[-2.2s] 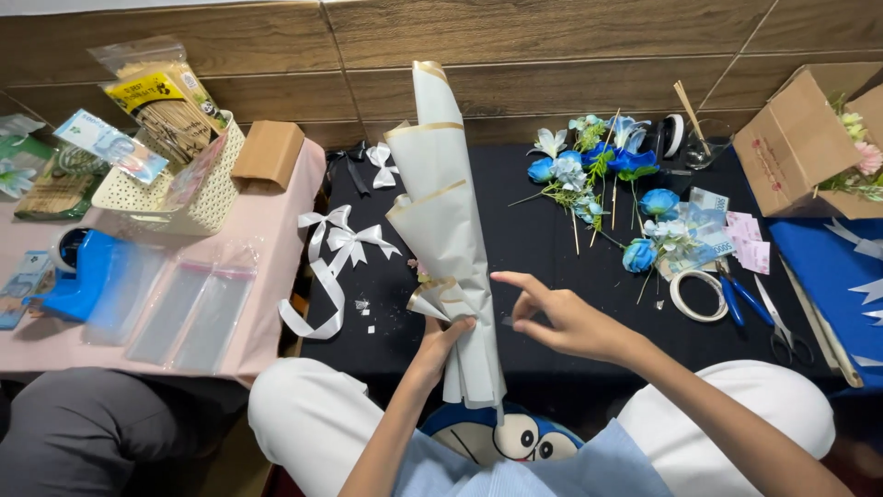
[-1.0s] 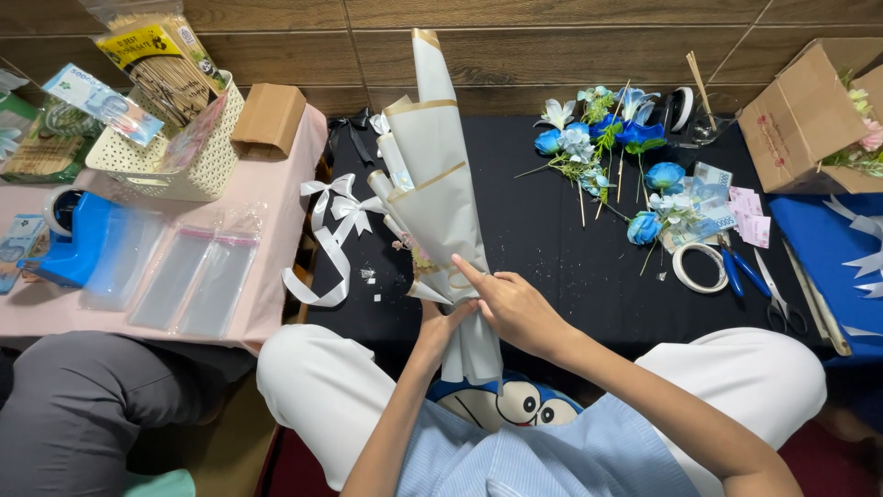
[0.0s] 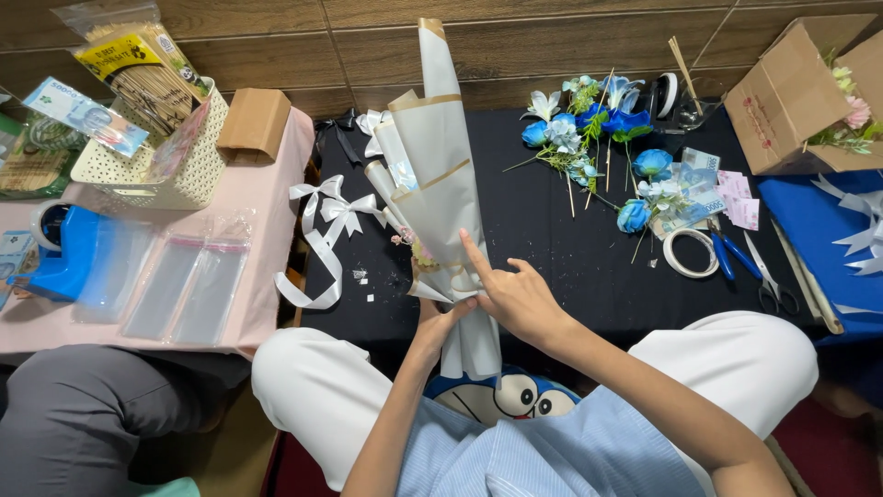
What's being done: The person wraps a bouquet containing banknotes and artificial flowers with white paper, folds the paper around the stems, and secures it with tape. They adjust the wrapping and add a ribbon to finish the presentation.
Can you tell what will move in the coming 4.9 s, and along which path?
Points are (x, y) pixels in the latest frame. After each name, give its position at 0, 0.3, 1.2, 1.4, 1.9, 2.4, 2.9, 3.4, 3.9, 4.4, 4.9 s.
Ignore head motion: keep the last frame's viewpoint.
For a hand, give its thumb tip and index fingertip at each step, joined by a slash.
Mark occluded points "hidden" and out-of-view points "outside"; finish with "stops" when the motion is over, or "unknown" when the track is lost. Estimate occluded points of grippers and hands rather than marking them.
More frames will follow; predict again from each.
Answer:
white-wrapped banknote bouquet: (440, 211) (440, 212) (445, 212) (446, 212) (452, 209) (451, 215) (469, 238) stops
left hand: (484, 290)/(446, 264) (484, 295)/(452, 273) (487, 292)/(448, 268) (488, 293)/(447, 268) (488, 295)/(417, 253) (445, 284)/(402, 260) (465, 291)/(421, 268) (468, 293)/(421, 271) (479, 296)/(413, 264) stops
right hand: (480, 298)/(463, 238) (475, 301)/(491, 221) (481, 304)/(496, 231) (481, 306)/(495, 232) (480, 305)/(499, 232) (492, 283)/(505, 244) (505, 280)/(515, 268) (523, 265)/(520, 261) (513, 274)/(510, 266) (509, 270)/(511, 265) (521, 290)/(518, 281)

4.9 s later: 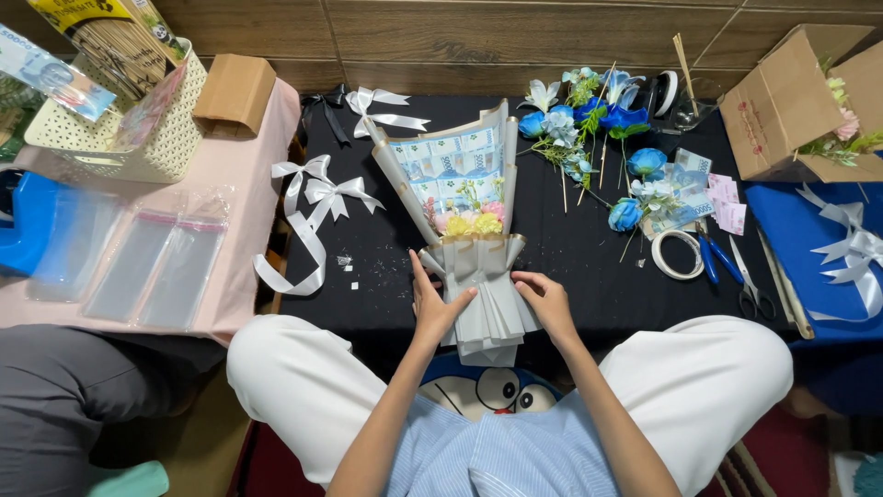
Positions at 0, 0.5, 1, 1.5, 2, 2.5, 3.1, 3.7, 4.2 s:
white-wrapped banknote bouquet: (466, 228) (467, 227) (468, 226) (467, 229) (466, 232) (466, 229) (476, 227) (501, 208) (509, 198)
left hand: (474, 290)/(408, 250) (476, 290)/(410, 247) (477, 290)/(410, 247) (446, 283)/(389, 262) (442, 297)/(409, 263) (437, 292)/(416, 269) (464, 283)/(438, 269) (472, 280)/(456, 248) (474, 288)/(462, 252)

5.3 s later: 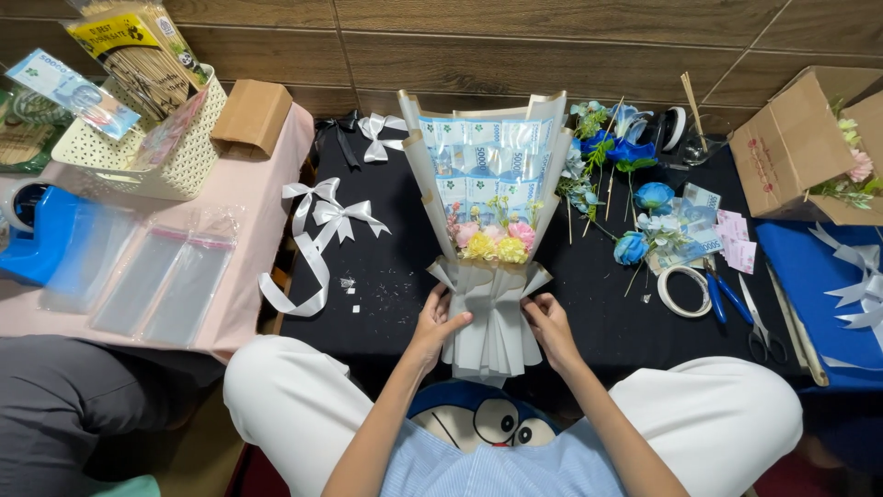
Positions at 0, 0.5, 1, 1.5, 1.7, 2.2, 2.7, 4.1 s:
left hand: (473, 315)/(449, 279) (474, 304)/(435, 278) (456, 300)/(452, 288) (442, 289)/(453, 278) (441, 290)/(452, 279) (445, 287)/(454, 278) (445, 288)/(454, 279) (457, 297)/(466, 278)
right hand: (523, 299)/(529, 305) (519, 302)/(521, 291) (517, 304)/(515, 293) (524, 298)/(517, 287) (527, 297)/(517, 288) (528, 297)/(518, 286) (527, 295)/(517, 286) (538, 302)/(512, 281)

